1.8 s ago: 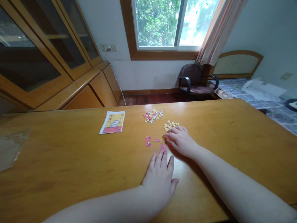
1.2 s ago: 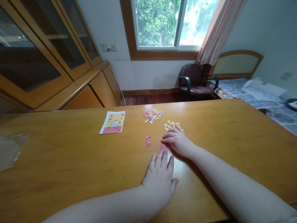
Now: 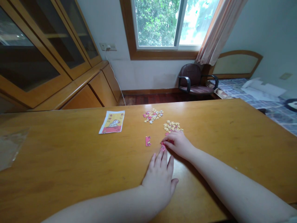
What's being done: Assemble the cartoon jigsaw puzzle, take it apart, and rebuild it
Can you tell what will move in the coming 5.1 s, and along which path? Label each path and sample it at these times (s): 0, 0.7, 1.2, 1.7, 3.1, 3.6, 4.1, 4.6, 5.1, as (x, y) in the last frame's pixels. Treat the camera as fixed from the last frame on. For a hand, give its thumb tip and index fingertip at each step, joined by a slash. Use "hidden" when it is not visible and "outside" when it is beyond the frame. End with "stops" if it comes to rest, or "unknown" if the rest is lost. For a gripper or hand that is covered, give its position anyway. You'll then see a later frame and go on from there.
pink puzzle corner section: (163, 148) (163, 148) (163, 147) (162, 145) (162, 140) (162, 142) (161, 143) stops
small pink puzzle piece: (167, 134) (167, 134) (167, 134) (167, 134) (165, 137) (165, 140) (162, 140) stops
left hand: (177, 178)/(172, 156) (177, 178)/(172, 156) (178, 177)/(172, 156) (178, 178)/(172, 156) (171, 160)/(174, 160) (158, 146)/(158, 138) (156, 145)/(157, 142) stops
right hand: (164, 142)/(163, 144) (163, 142)/(163, 143) (169, 139)/(165, 141) (170, 135)/(168, 136) (166, 140)/(163, 139) (162, 143)/(161, 140) stops

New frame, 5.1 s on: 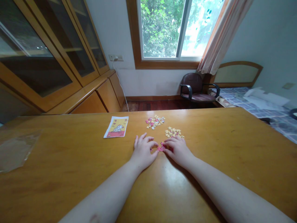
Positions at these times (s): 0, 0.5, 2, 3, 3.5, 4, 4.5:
pink puzzle edge piece: hidden hidden (171, 153) (161, 151) (161, 150) (156, 149) (157, 148)
left hand: (157, 150)/(158, 148) (158, 150)/(159, 148) (148, 149)/(151, 142) (160, 151)/(162, 150) (161, 151)/(161, 150) (155, 148)/(155, 149) (156, 148)/(156, 147)
right hand: (163, 149)/(162, 147) (162, 149)/(162, 146) (174, 149)/(173, 151) (161, 151)/(166, 149) (162, 149)/(167, 149) (164, 151)/(162, 146) (164, 152)/(162, 146)

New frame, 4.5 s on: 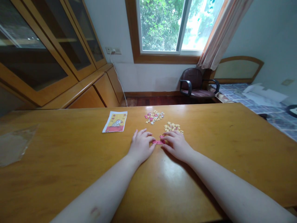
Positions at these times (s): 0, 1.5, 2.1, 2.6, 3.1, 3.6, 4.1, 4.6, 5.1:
pink puzzle corner section: (161, 140) (161, 140) (161, 140) (161, 140) (158, 141) (153, 141) (154, 142) (155, 143) (157, 142)
left hand: (155, 142)/(155, 142) (154, 143)/(155, 143) (152, 141)/(154, 140) (145, 142)/(146, 134) (148, 144)/(148, 137) (149, 144)/(148, 138) (149, 145)/(148, 138) (149, 145)/(148, 138) (150, 143)/(148, 135)
right hand: (163, 146)/(161, 141) (166, 147)/(168, 146) (170, 150)/(169, 150) (170, 150)/(169, 149) (159, 142)/(157, 141) (149, 142)/(150, 142) (150, 142)/(151, 142) (153, 144)/(153, 144) (153, 143)/(154, 142)

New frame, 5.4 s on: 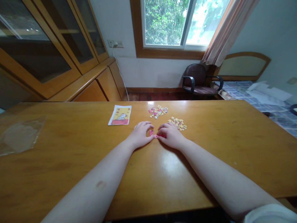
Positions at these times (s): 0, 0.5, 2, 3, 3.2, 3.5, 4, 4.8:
pink puzzle corner section: (161, 135) (161, 135) hidden (165, 133) (165, 133) (166, 135) (172, 147) (173, 150)
pink puzzle edge piece: (155, 136) (155, 136) hidden (158, 137) (159, 137) (160, 139) (165, 151) (166, 153)
left hand: (155, 136)/(153, 129) (155, 136)/(154, 130) (154, 137)/(155, 138) (157, 137)/(159, 135) (157, 138)/(159, 137) (158, 139)/(160, 139) (163, 153)/(164, 151) (164, 152)/(164, 150)
right hand: (157, 137)/(158, 136) (156, 137)/(157, 136) (160, 137)/(159, 139) (185, 116)/(183, 118) stops

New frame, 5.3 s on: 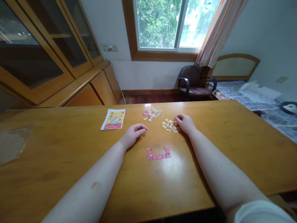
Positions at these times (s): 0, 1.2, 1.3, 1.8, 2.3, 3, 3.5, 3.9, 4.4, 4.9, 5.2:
yellow puzzle piece: hidden hidden hidden hidden hidden (171, 128) (159, 133) (159, 135) (154, 134) (151, 131) (150, 130)
left hand: (147, 131)/(147, 132) (149, 126)/(140, 130) (149, 126)/(140, 130) (149, 125)/(140, 129) (149, 125)/(140, 129) (149, 125)/(140, 129) (149, 125)/(141, 129) (153, 133)/(156, 130) (152, 134)/(153, 134) (151, 132)/(150, 131) (150, 131)/(148, 131)
right hand: (176, 118)/(175, 120) (178, 117)/(175, 117) (179, 116)/(176, 117) (176, 116)/(176, 120) (173, 124)/(170, 124) (174, 129)/(171, 128) (161, 133)/(161, 131) (171, 117)/(170, 119) (175, 114)/(175, 117) (173, 114)/(172, 119) (175, 113)/(173, 121)

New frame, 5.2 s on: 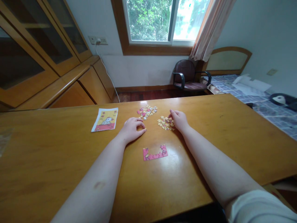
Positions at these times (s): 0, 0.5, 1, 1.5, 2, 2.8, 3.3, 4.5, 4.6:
yellow puzzle piece: hidden hidden hidden (165, 124) (165, 125) (157, 128) stops
left hand: (146, 130)/(144, 130) (144, 128)/(144, 126) (143, 127)/(144, 126) (143, 126)/(144, 125) (143, 126)/(144, 125) (146, 129)/(146, 127) (146, 128)/(149, 125) (145, 127)/(146, 126) (145, 127)/(146, 126)
right hand: (171, 110)/(169, 118) (173, 109)/(171, 120) (167, 120)/(168, 121) (165, 123)/(168, 123) (164, 124)/(167, 123) (159, 122)/(159, 123) (159, 126)/(158, 125) (168, 117)/(167, 115) (166, 121)/(165, 119)

